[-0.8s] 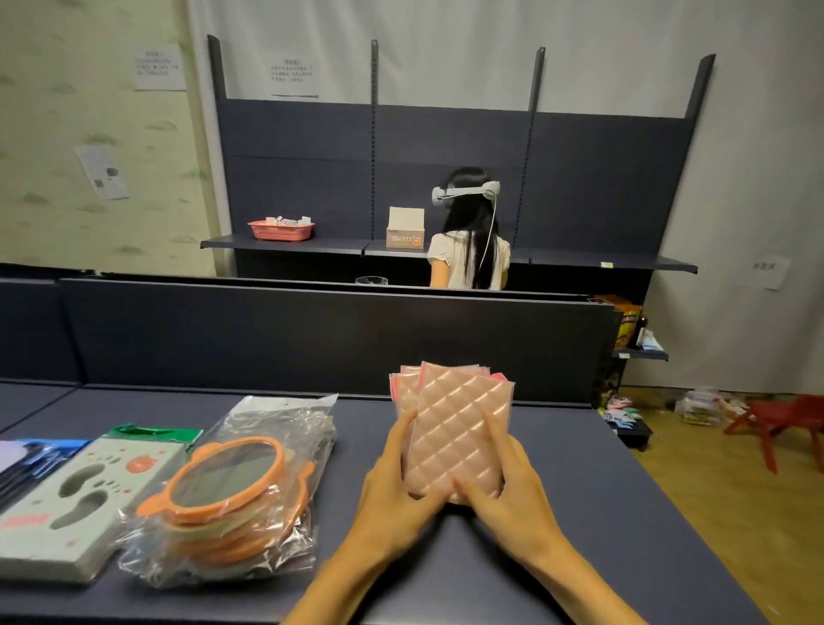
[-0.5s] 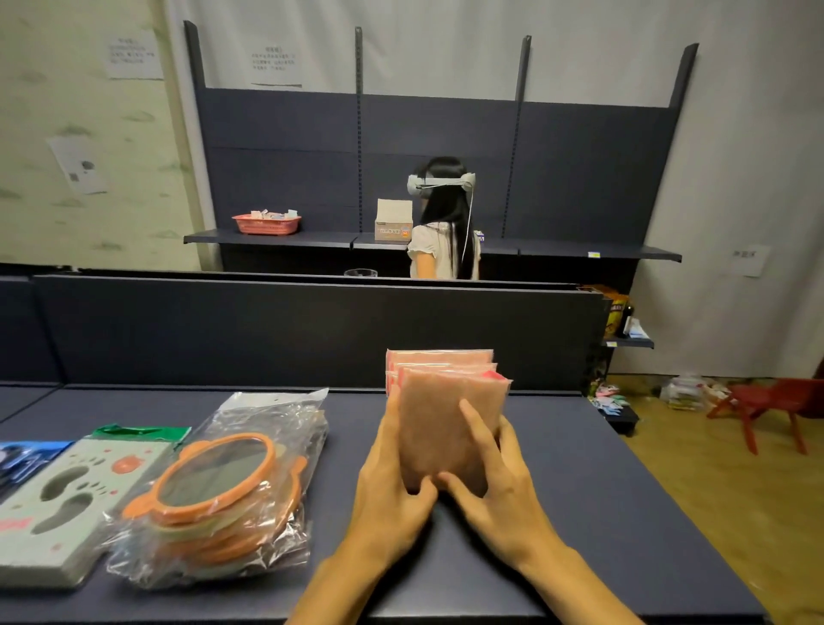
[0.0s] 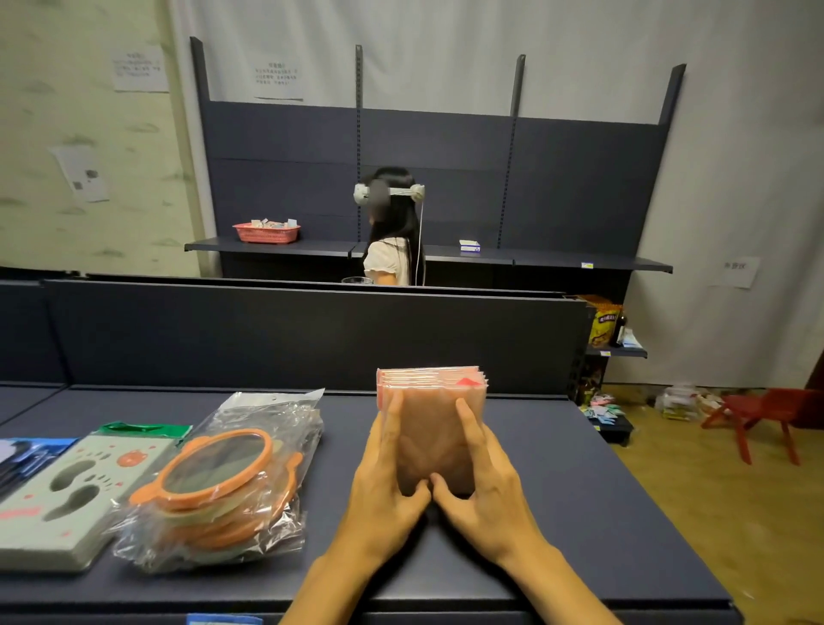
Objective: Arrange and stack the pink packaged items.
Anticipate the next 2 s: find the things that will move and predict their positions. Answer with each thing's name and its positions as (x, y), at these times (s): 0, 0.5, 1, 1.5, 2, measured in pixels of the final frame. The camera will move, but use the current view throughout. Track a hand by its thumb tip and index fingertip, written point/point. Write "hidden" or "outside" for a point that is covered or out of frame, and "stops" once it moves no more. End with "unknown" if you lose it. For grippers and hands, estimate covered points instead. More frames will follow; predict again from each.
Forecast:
stack of pink quilted packaged items: (431, 428) (432, 430) (420, 445) (412, 489) (410, 500)
left hand: (426, 479)/(401, 390) (417, 478)/(401, 391) (422, 488)/(389, 382) (399, 526)/(390, 428) (405, 518)/(383, 434)
right hand: (432, 475)/(460, 397) (433, 477)/(457, 404) (419, 487)/(445, 389) (418, 519)/(429, 433) (410, 514)/(419, 454)

